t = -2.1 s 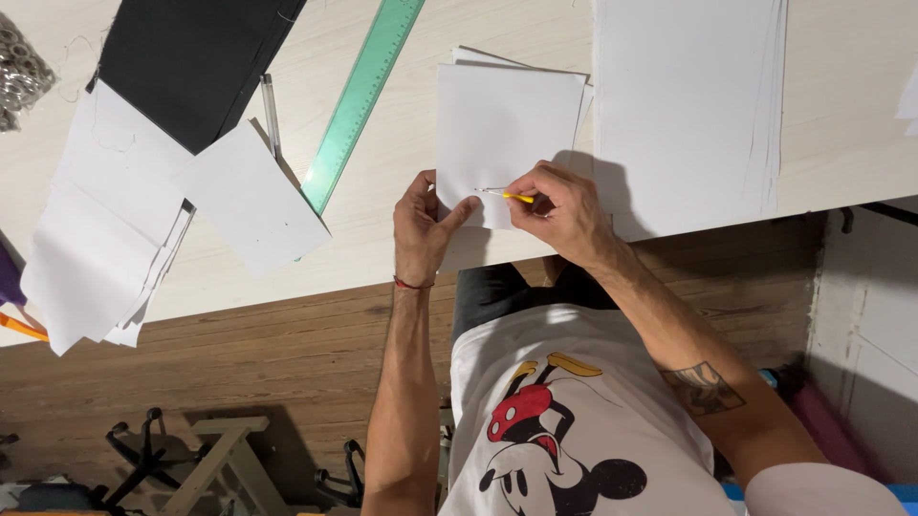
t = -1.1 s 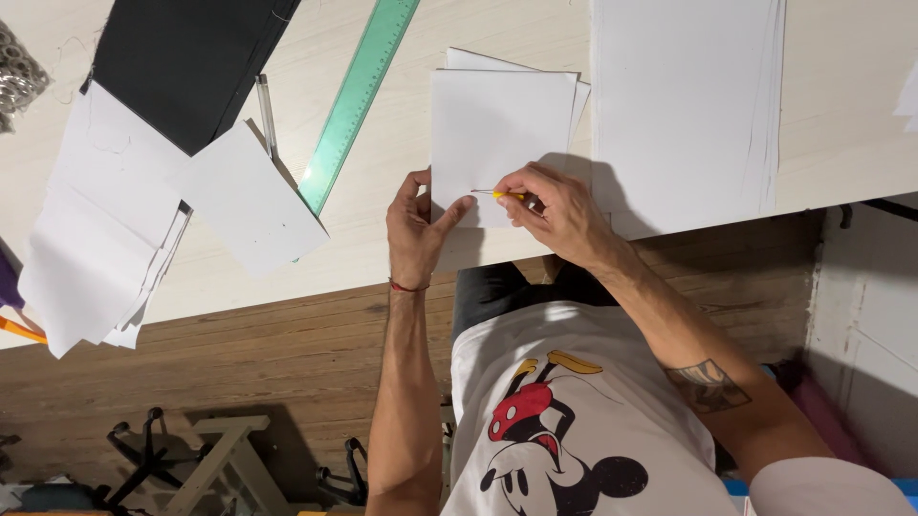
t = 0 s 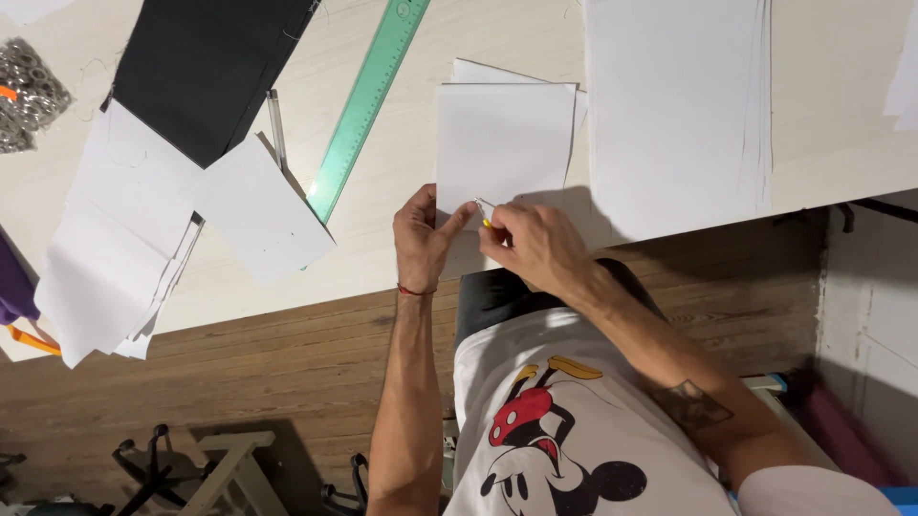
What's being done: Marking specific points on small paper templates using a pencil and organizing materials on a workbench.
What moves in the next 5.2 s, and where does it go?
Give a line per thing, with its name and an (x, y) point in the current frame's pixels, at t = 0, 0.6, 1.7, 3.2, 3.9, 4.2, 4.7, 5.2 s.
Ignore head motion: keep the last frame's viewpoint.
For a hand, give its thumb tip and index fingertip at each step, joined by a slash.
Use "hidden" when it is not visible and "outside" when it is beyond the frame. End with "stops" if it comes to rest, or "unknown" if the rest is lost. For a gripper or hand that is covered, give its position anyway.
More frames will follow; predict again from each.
yellow-handled seam ripper: (488, 221) (485, 215) (512, 193) (485, 174) (500, 148) (512, 143) (531, 121) (540, 172)
white square sheet: (503, 153) (509, 147) (510, 147) (485, 138) (483, 136) (494, 132) stops
left hand: (475, 204)/(464, 197) (471, 209)/(466, 208) (470, 204)/(463, 205) (463, 195)/(464, 203) (475, 189)/(467, 198) (485, 189)/(470, 192) (510, 184)/(506, 201) (498, 194)/(490, 209)
right hand: (483, 232)/(504, 236) (477, 221)/(505, 243) (506, 199)/(505, 189) (486, 164)/(479, 169) (507, 137)/(498, 144) (522, 127)/(509, 137) (544, 110)/(537, 118) (532, 180)/(537, 169)

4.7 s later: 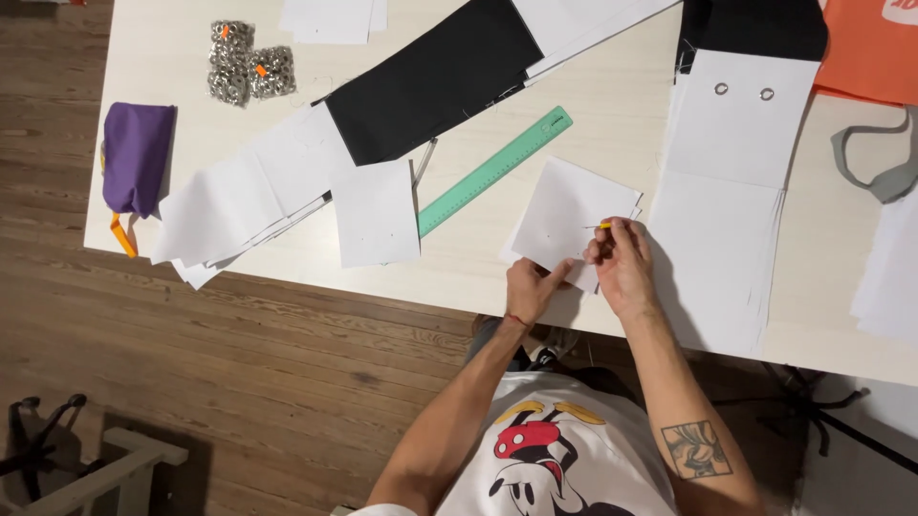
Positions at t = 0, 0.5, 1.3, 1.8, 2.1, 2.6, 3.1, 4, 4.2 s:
yellow-handled seam ripper: (604, 225) (599, 261) (592, 259) (594, 260) (593, 262) (592, 266) (588, 265) stops
left hand: (572, 263)/(561, 277) (553, 273)/(541, 283) (551, 276)/(539, 279) (552, 266)/(544, 267) (560, 259)/(551, 257) (559, 260)/(550, 256) (558, 260)/(549, 257) (558, 262)/(544, 261) (552, 268)/(539, 267)
right hand: (616, 220)/(609, 224) (591, 264)/(597, 257) (589, 259)/(589, 256) (588, 259)/(589, 256) (586, 261)/(589, 258) (585, 262)/(589, 258) (579, 263)/(584, 259) stops

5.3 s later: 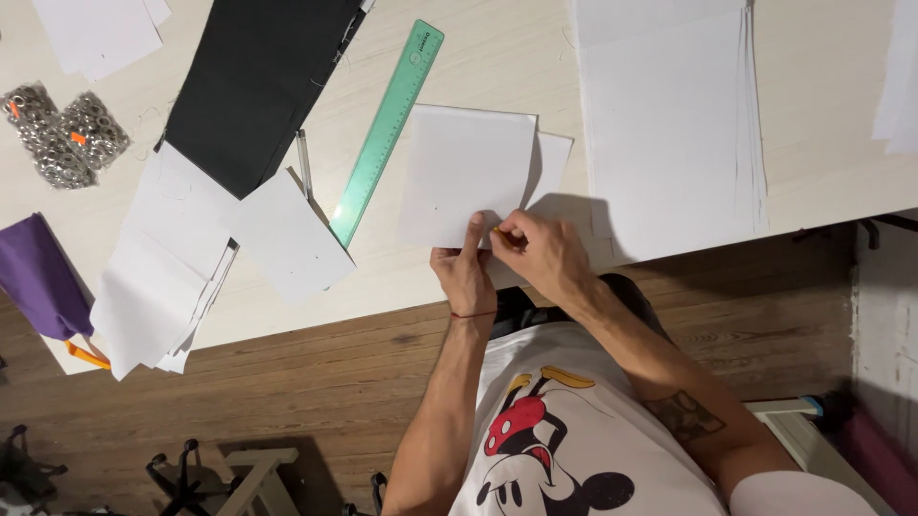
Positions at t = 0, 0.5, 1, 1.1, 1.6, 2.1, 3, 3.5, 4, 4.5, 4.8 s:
yellow-handled seam ripper: (499, 231) (497, 226) (498, 224) (498, 223) (497, 222) (499, 220) (499, 218) (507, 194) (498, 187) stops
left hand: (479, 222)/(470, 218) (486, 226)/(479, 219) (488, 220)/(483, 212) (488, 219)/(483, 210) (488, 229)/(485, 222) stops
right hand: (492, 234)/(502, 230) (494, 236)/(503, 234) (496, 231)/(505, 230) (495, 231)/(505, 229) (494, 233)/(505, 228) (496, 231)/(506, 228) (494, 229)/(505, 224) (514, 195)/(505, 191) (499, 179)/(495, 188) stops

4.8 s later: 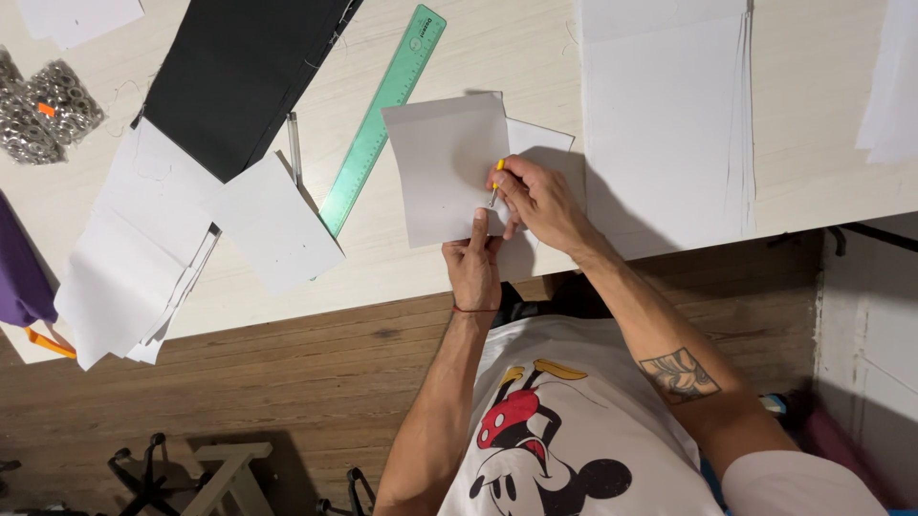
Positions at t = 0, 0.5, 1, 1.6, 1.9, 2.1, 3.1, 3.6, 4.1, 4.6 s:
yellow-handled seam ripper: (496, 179) (492, 182) (492, 180) (492, 181) (491, 179) (494, 180) (526, 158) (528, 195) (575, 183) (524, 204)
white square sheet: (449, 169) (444, 174) (442, 172) (440, 172) (438, 170) (441, 167) (467, 163) (445, 182) (202, 260) (247, 231)
left hand: (481, 219)/(483, 212) (480, 219)/(483, 214) (480, 217)/(482, 213) (479, 209)/(483, 207) (477, 211)/(480, 210) (475, 213)/(479, 212) (480, 211)/(485, 222) (460, 217)/(460, 256) (231, 270)/(234, 264) (418, 274)/(396, 254)
right hand: (498, 171)/(493, 187) (493, 175)/(490, 187) (489, 173)/(487, 190) (487, 177)/(486, 189) (486, 178)/(485, 189) (489, 179)/(486, 189) (525, 156)/(515, 163) (523, 183)/(511, 176) (584, 174)/(574, 180) (516, 211)/(516, 197)

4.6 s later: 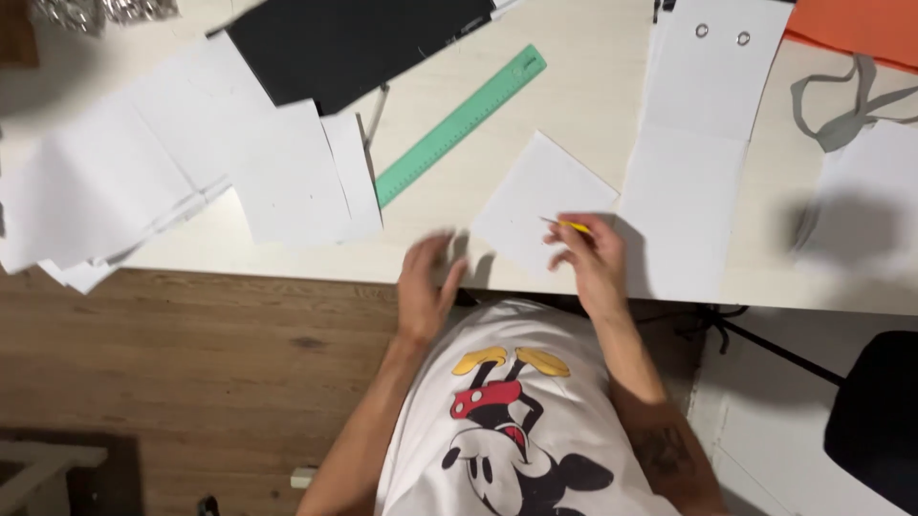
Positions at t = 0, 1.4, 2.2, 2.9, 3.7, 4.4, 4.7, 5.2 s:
yellow-handled seam ripper: (571, 225) (534, 231) (532, 240) (530, 238) (529, 237) (507, 244) stops
white square sheet: (544, 205) (525, 193) (521, 191) (520, 194) (519, 189) (490, 187) stops
left hand: (464, 260)/(447, 237) (494, 238)/(493, 237) (496, 238)/(491, 232) (507, 241)/(479, 216) (508, 242)/(485, 220) (497, 241)/(477, 230) (486, 234)/(482, 240) (489, 235)/(487, 246)
right hand: (563, 229)/(564, 218) (525, 232)/(527, 231) (524, 240)/(529, 241) (523, 237)/(527, 237) (521, 237)/(523, 236) (501, 252)/(516, 258) (502, 247)/(518, 258) (503, 244)/(522, 258)

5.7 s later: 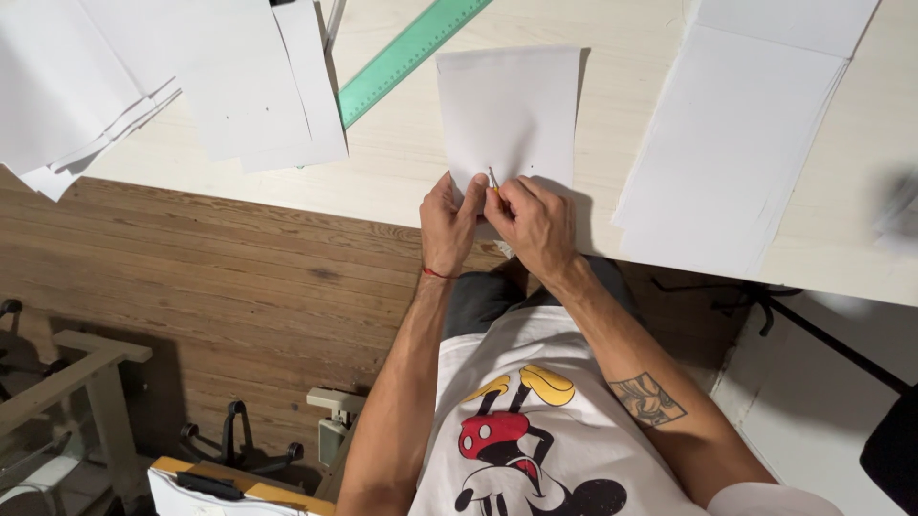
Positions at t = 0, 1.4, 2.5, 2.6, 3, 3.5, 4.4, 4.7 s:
yellow-handled seam ripper: (495, 185) (502, 147) (494, 150) (494, 152) (493, 155) (492, 152) (538, 114) (546, 120)
left hand: (481, 177)/(477, 196) (477, 169)/(474, 167) (482, 172)/(482, 172) (481, 172)/(482, 172) (481, 171)/(482, 174) (481, 170)/(481, 173) (508, 195)/(478, 169) (515, 187)/(499, 188)
right hand: (489, 190)/(509, 209) (499, 141)/(500, 148) (490, 149)/(492, 163) (490, 149)/(493, 165) (491, 153)/(493, 166) (491, 152)/(494, 165) (541, 105)/(530, 118) (554, 102)/(544, 113)

